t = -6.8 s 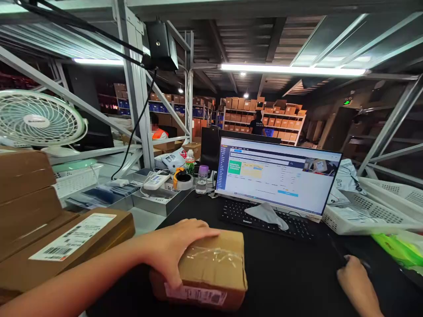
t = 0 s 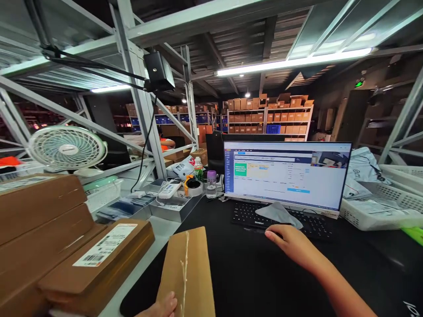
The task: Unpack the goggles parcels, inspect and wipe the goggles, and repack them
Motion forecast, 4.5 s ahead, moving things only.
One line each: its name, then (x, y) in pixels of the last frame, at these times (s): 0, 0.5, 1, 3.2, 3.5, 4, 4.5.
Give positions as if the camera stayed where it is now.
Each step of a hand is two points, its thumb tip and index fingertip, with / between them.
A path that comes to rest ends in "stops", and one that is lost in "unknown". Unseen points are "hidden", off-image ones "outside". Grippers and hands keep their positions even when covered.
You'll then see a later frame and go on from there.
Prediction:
taped brown cardboard parcel: hidden (181, 283) (188, 288) (182, 275) (179, 268) (175, 250) (176, 245)
slim black utility knife: (256, 230) (206, 221) (206, 227) (225, 231) (223, 235) (220, 243) (223, 228)
right hand: (264, 233)/(265, 238) (193, 235)/(199, 225) (194, 242)/(198, 237) (209, 242)/(217, 235) (206, 243)/(214, 237) (203, 254)/(212, 240) (210, 242)/(214, 237)

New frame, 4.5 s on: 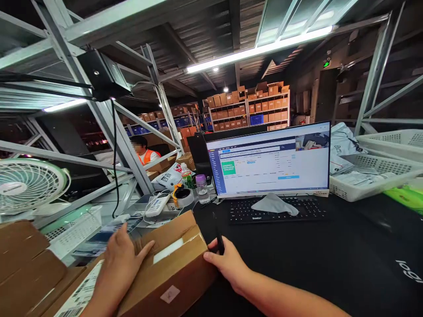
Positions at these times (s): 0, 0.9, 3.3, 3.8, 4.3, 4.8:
taped brown cardboard parcel: (169, 271) (187, 291) hidden hidden hidden (162, 311)
slim black utility knife: (219, 238) (219, 266) hidden hidden hidden hidden
left hand: (150, 235)/(135, 227) (178, 250)/(172, 276) unknown
right hand: (207, 257)/(211, 250) (230, 266)/(231, 266) (339, 206)/(344, 209) unknown

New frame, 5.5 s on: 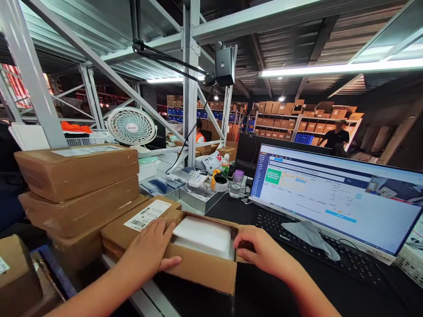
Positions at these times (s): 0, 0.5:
white foam padding sheet: (202, 237) (201, 222)
right hand: (242, 254)/(234, 254) (231, 251)/(212, 232)

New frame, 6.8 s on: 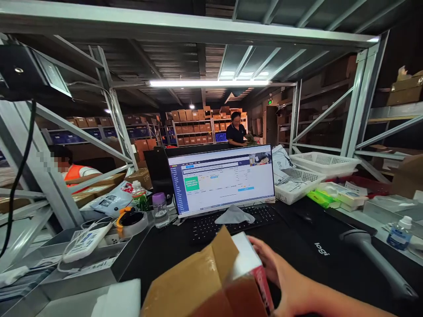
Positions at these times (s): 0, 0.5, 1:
white goggles product box: (250, 269) (266, 251) (275, 264)
right hand: outside/(246, 236) (284, 266)/(254, 225) (231, 293)/(214, 286)

